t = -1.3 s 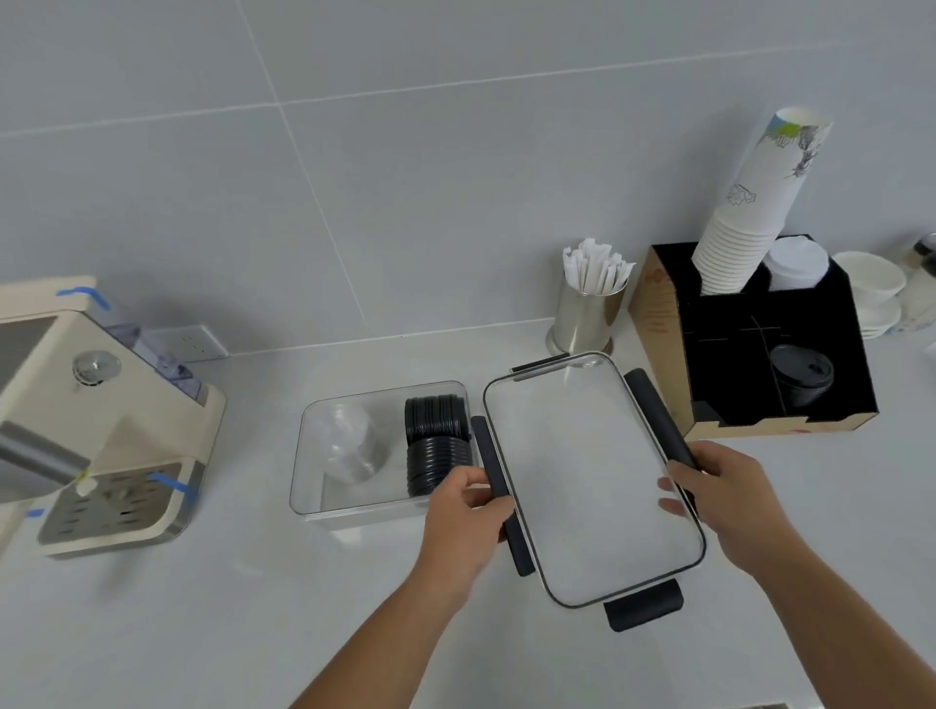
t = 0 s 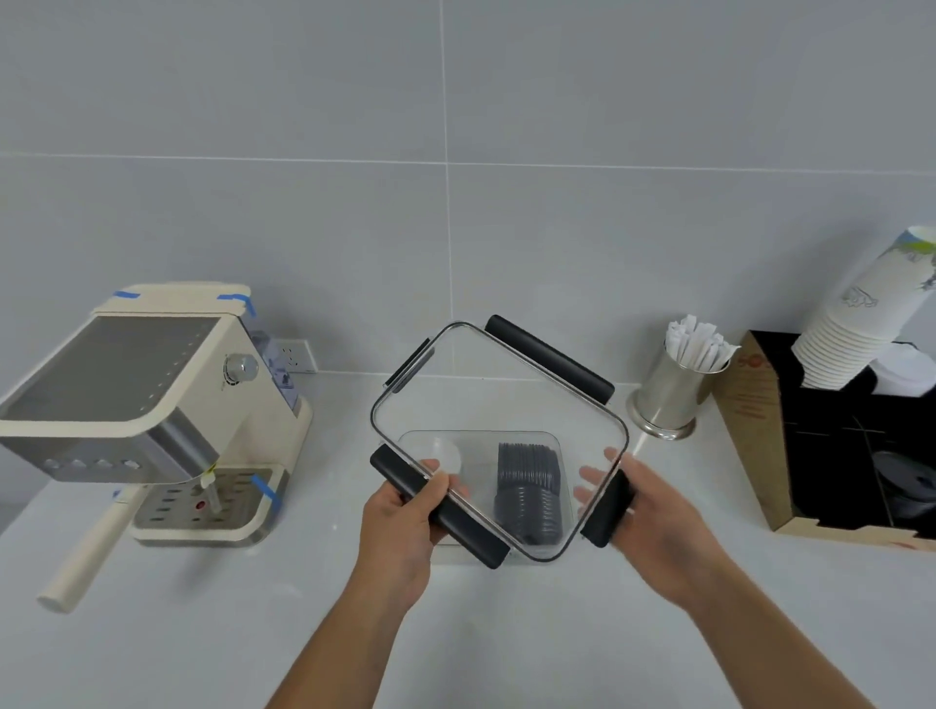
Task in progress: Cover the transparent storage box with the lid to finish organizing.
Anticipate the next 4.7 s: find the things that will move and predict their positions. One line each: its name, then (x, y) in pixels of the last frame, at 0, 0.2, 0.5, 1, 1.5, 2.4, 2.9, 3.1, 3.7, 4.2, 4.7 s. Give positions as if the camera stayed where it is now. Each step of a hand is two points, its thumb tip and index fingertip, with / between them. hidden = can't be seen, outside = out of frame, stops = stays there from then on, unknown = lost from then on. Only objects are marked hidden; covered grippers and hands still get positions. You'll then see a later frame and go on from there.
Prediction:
transparent lid with black latches: (500, 439) (501, 434) (503, 426) (512, 440) (499, 442) (478, 474) (482, 482) stops
left hand: (444, 477)/(442, 467) (454, 479)/(451, 471) (429, 463)/(450, 464) (373, 412)/(396, 418) (388, 433)/(381, 427) (390, 469)/(385, 467) (393, 480)/(387, 476) (394, 481)/(387, 478) (394, 487)/(387, 479) (394, 479)/(373, 463) (394, 482)/(369, 454)
right hand: (616, 461)/(595, 457) (578, 481)/(567, 460) (588, 458)/(581, 438) (617, 454)/(597, 435) (604, 427)/(594, 423) (566, 467)/(568, 462) (567, 475)/(566, 468) (567, 477)/(564, 468) (565, 477)/(563, 465) (566, 472)/(585, 456) (568, 473)/(564, 471)

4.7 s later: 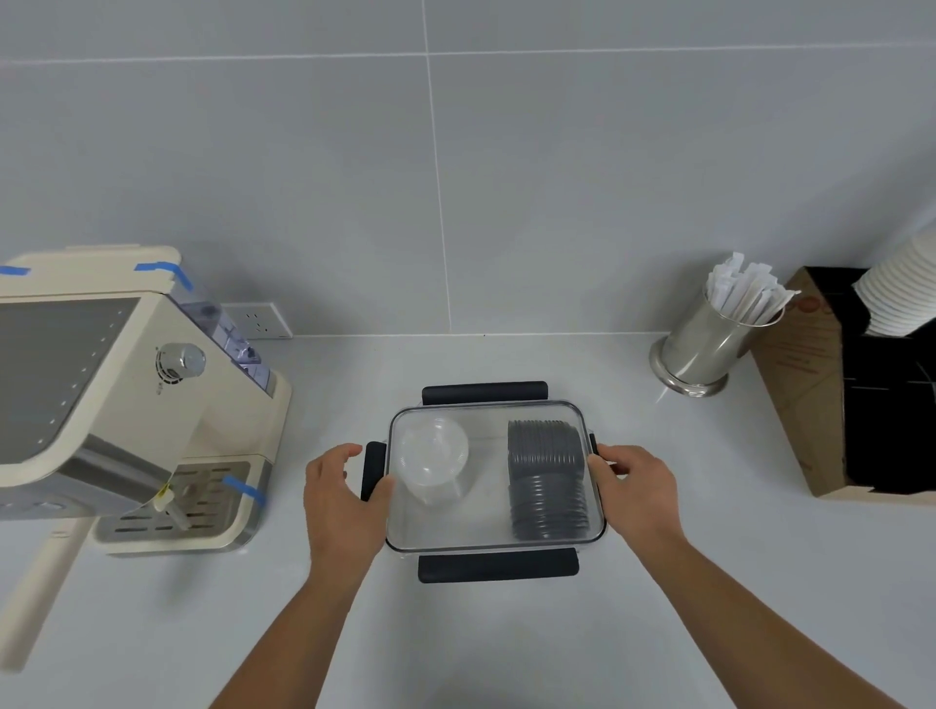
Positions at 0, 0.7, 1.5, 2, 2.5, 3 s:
left hand: (391, 477)/(360, 447) (394, 478)/(398, 473) (472, 568)/(467, 530) (460, 571)/(466, 525) (462, 568)/(468, 529) (461, 558)/(467, 521)
right hand: (593, 455)/(588, 451) (587, 460)/(576, 458) (526, 417)/(517, 392) (513, 404)/(506, 399) (510, 404)/(503, 403) (514, 398)/(508, 396)

